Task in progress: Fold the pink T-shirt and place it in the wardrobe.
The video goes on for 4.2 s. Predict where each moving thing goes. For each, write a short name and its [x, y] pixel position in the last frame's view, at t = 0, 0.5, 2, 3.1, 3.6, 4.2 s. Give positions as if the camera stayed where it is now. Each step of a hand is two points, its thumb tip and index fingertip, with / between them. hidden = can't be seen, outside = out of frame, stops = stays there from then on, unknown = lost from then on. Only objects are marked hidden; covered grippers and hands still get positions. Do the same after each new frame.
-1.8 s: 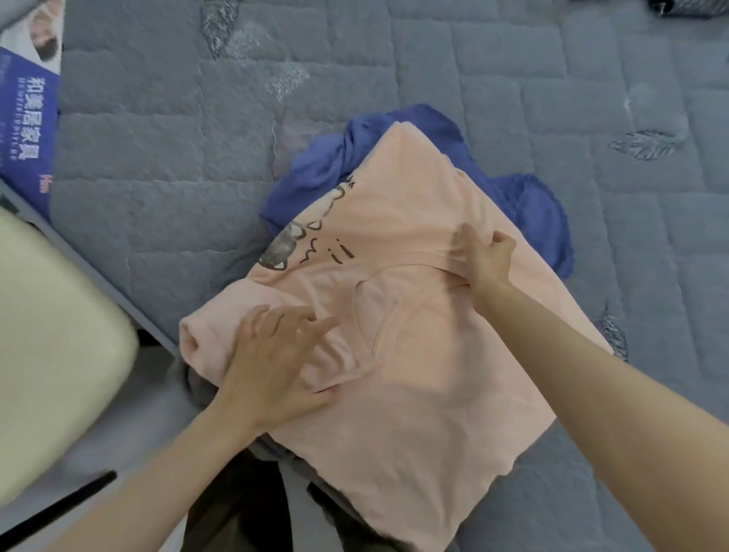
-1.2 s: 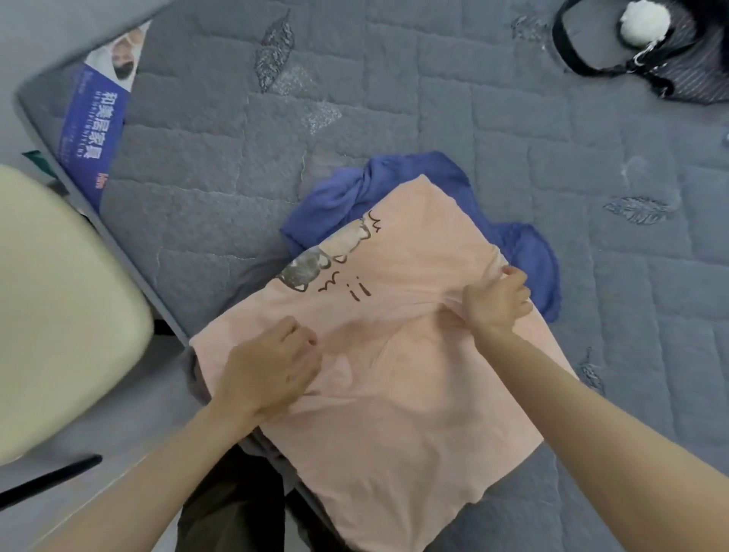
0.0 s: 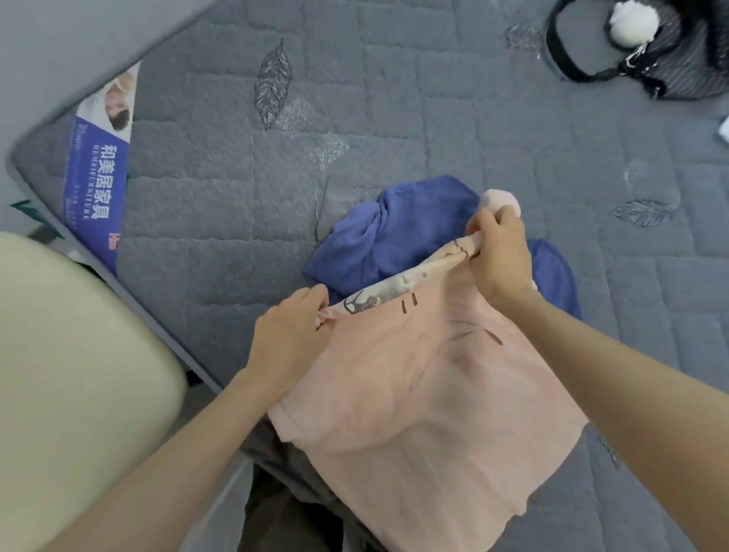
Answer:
pink T-shirt with cartoon print: [433, 381] [490, 450] [539, 484] outside outside outside
left hand: [326, 310]/[317, 317] [442, 476]/[452, 456] [521, 442]/[505, 456] outside [664, 518]/[670, 486] [694, 483]/[672, 501]
right hand: [480, 247]/[473, 229] [581, 376]/[573, 365] [594, 499]/[600, 483] outside outside [726, 519]/outside

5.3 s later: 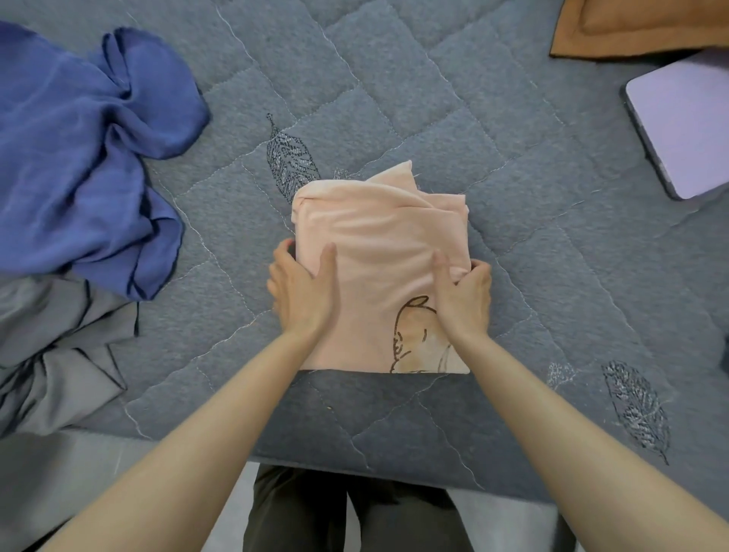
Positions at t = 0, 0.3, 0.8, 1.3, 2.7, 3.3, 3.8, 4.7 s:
pink T-shirt with cartoon print: [382, 279] [381, 274] [248, 384] outside hidden hidden hidden hidden
left hand: [329, 244]/[293, 240] [319, 246]/[289, 229] [118, 395]/[103, 374] outside unknown
right hand: [439, 250]/[462, 263] [437, 245]/[446, 252] [294, 331]/[303, 343] outside unknown

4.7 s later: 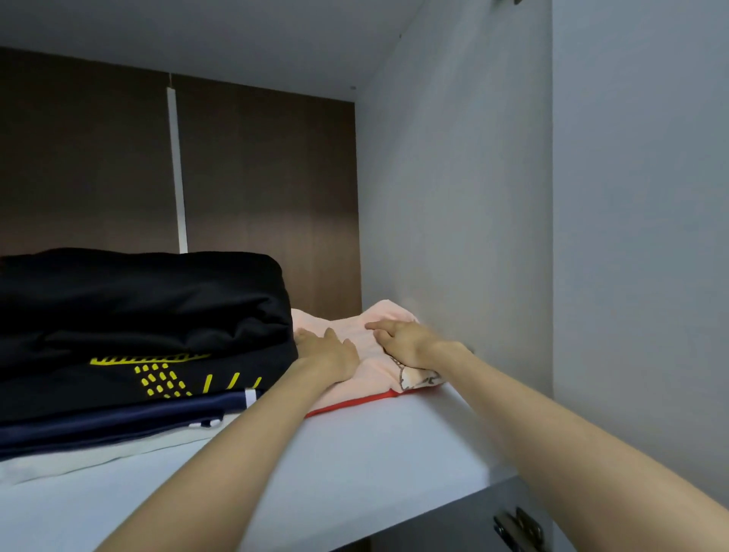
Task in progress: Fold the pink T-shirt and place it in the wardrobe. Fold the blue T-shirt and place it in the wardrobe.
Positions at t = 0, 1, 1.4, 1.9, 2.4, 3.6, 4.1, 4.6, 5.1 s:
pink T-shirt with cartoon print: [362, 347] [388, 376] [388, 376] [388, 376] hidden hidden hidden hidden hidden
left hand: [345, 335]/[332, 323] outside/[415, 508] unknown
right hand: [376, 329]/[365, 325] outside/[559, 485] unknown

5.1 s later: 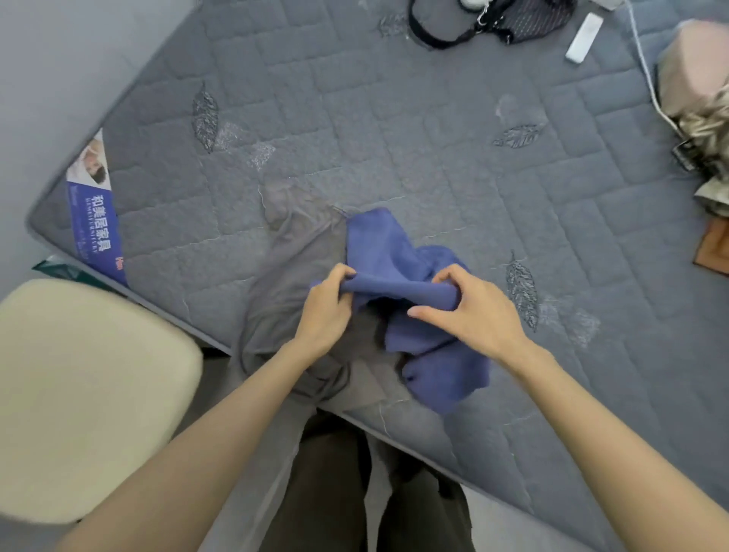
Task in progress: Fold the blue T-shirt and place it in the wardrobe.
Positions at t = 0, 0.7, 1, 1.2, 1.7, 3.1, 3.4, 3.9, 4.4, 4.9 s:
blue T-shirt with leaf embroidery: [416, 302] [485, 448] outside outside [531, 430] [482, 316] [481, 321] [539, 389] outside outside
left hand: [347, 290]/[354, 281] [421, 448]/[393, 474] [490, 525]/[466, 551] [449, 517]/[431, 493] [413, 358]/[410, 352] [440, 327]/[428, 340] [439, 326]/[425, 339] [460, 379]/[462, 395] outside outside
right hand: [412, 306]/[436, 290] [554, 389]/[564, 404] [597, 501]/[623, 505] [626, 550]/[664, 527] [650, 381]/[623, 363] [571, 320]/[568, 320] [583, 319]/[580, 317] [677, 361]/[661, 354] outside outside

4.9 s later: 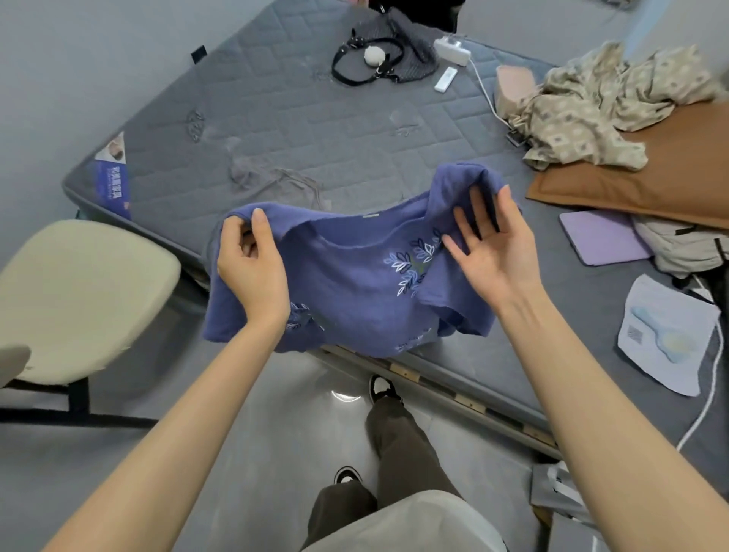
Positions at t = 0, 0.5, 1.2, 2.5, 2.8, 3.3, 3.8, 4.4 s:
blue T-shirt with leaf embroidery: [359, 279] [372, 238] [366, 252] [344, 251] [355, 264] [359, 243] [360, 252] [358, 263]
left hand: [256, 214]/[265, 236] [313, 170]/[309, 181] [308, 223]/[277, 217] [303, 209]/[303, 196] [352, 226]/[358, 219] [396, 234]/[398, 225] [430, 243]/[428, 224] [428, 296]/[417, 292]
right hand: [495, 189]/[474, 183] [427, 158]/[423, 164] [377, 202]/[374, 200] [359, 218]/[360, 216] [394, 230]/[415, 239] [440, 215]/[442, 216] [448, 230]/[456, 235] [448, 253]/[450, 262]

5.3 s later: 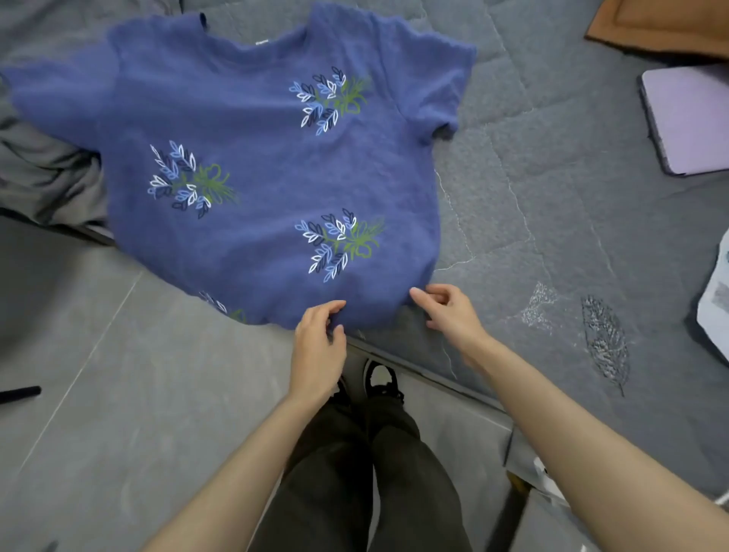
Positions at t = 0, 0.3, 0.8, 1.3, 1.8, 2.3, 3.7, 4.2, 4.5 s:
blue T-shirt with leaf embroidery: [271, 171] [269, 176] [279, 186] [279, 196] [295, 190] [295, 190] [295, 190] [295, 190] [325, 186]
left hand: [337, 328]/[344, 303] [359, 351]/[345, 300] [335, 314]/[342, 303] [369, 364]/[357, 317] [312, 307]/[303, 268] [84, 127]/[44, 110] [190, 96]/[198, 92] [355, 76]/[364, 62] [421, 62]/[423, 37]
right hand: [411, 291]/[421, 290] [419, 285]/[425, 286] [431, 306]/[430, 315] [456, 329]/[472, 348] [429, 288]/[434, 277] [243, 149]/[241, 131] [273, 64]/[250, 53] [444, 112]/[469, 117] [433, 133]/[454, 131]

